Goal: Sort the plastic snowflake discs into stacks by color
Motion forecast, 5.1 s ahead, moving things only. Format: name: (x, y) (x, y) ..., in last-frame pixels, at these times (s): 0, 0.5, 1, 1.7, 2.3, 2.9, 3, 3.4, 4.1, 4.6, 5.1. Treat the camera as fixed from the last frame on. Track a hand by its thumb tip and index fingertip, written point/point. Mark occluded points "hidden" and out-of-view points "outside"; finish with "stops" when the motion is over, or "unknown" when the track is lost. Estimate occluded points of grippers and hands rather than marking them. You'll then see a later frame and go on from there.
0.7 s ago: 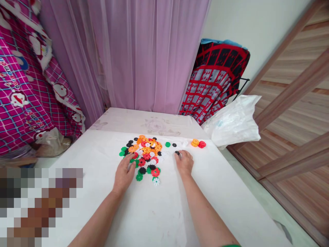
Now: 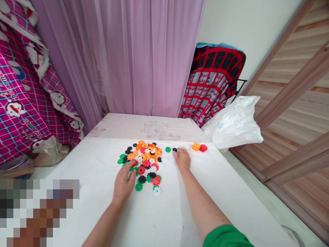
black snowflake disc: (152, 175) (152, 175) (152, 175) (153, 173) (176, 153) (175, 149) stops
red snowflake disc: (156, 180) (156, 180) (156, 180) (156, 180) (156, 180) (156, 180) (156, 180) (156, 180) (161, 181) (166, 176) (165, 176)
right hand: (176, 152)/(177, 149) (164, 173)/(161, 174) (153, 176)/(155, 172) (153, 174)/(156, 169) (175, 156)/(180, 153) (175, 151)/(178, 147) (175, 151)/(177, 147) (177, 161)/(175, 158) (161, 178)/(159, 171) (169, 171)/(167, 166) (166, 177)/(166, 165)

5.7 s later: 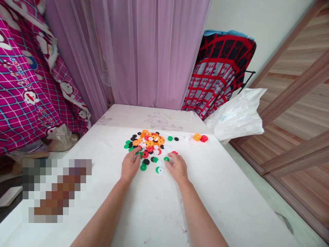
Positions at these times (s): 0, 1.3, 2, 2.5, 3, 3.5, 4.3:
green snowflake disc: (167, 159) (170, 138) stops
green snowflake disc: (158, 169) (158, 169) (165, 162) (163, 163) (165, 162) (165, 162) (172, 138)
white snowflake disc: (161, 171) (161, 171) hidden hidden (174, 165) (174, 166) (171, 169)
right hand: (169, 160)/(168, 156) (169, 152)/(168, 151) (169, 164)/(167, 164) (161, 165)/(159, 161) (175, 167)/(176, 162) (172, 168)/(171, 162) (172, 139)/(173, 135)

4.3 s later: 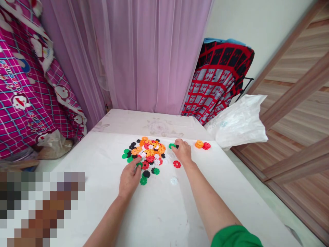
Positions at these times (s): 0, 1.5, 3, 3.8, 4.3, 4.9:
white snowflake disc: (174, 181) (170, 171) (166, 171) stops
right hand: (174, 147)/(175, 142) (166, 170)/(165, 165) (175, 159)/(173, 155) (169, 175)/(167, 169) (166, 175)/(164, 166) (157, 173)/(156, 170)

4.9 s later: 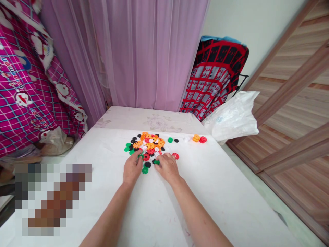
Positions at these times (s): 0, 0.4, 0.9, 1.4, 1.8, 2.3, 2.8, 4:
green snowflake disc: (157, 162) (170, 144) (170, 139) stops
left hand: (140, 157)/(142, 151) (140, 157)/(143, 152) (140, 157)/(143, 152) (138, 157)/(141, 151) (147, 177)/(145, 165) (152, 177)/(146, 162) (157, 179)/(156, 166) (148, 177)/(142, 163)
right hand: (157, 164)/(156, 162) (170, 147)/(170, 144) (171, 139)/(171, 137) (173, 173)/(171, 173) (173, 179)/(169, 179) (174, 182)/(169, 181) (173, 182)/(170, 181) (162, 175)/(161, 170)

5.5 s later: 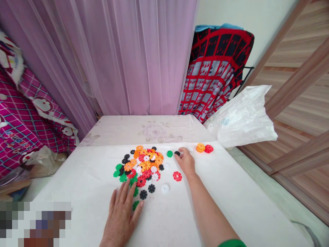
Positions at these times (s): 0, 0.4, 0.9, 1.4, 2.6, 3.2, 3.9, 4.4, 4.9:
black snowflake disc: (161, 167) (161, 167) (161, 167) (162, 166) (177, 152) stops
left hand: (138, 202)/(136, 184) (138, 201)/(135, 183) (138, 190)/(134, 176) (137, 190)/(135, 175) (137, 192)/(135, 177) (137, 192)/(136, 177) (136, 192)/(136, 176) (125, 190)/(129, 175) (122, 189)/(123, 177)
right hand: (176, 154)/(178, 150) (177, 154)/(178, 150) (173, 162)/(171, 162) (162, 170)/(161, 166) (179, 153)/(181, 150) (180, 155)/(181, 151) (178, 154)/(179, 150) (173, 178)/(172, 175) (153, 190)/(152, 188)

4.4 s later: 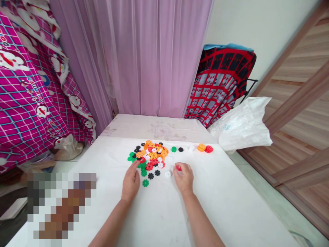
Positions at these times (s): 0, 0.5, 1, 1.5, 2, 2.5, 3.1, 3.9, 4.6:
black snowflake disc: (157, 173) (157, 173) (169, 164) (182, 149) (181, 149) (180, 149) (180, 149) hidden hidden
black snowflake disc: (151, 176) (151, 176) (151, 176) (151, 176) (151, 176) (151, 176) (151, 176) (182, 148) (181, 149)
right hand: (175, 167)/(174, 165) (158, 175)/(157, 173) (170, 166)/(172, 163) (182, 149)/(185, 148) (181, 149)/(183, 147) (180, 158)/(178, 158) (151, 178)/(152, 176) (183, 150)/(186, 148) (183, 150)/(185, 147)

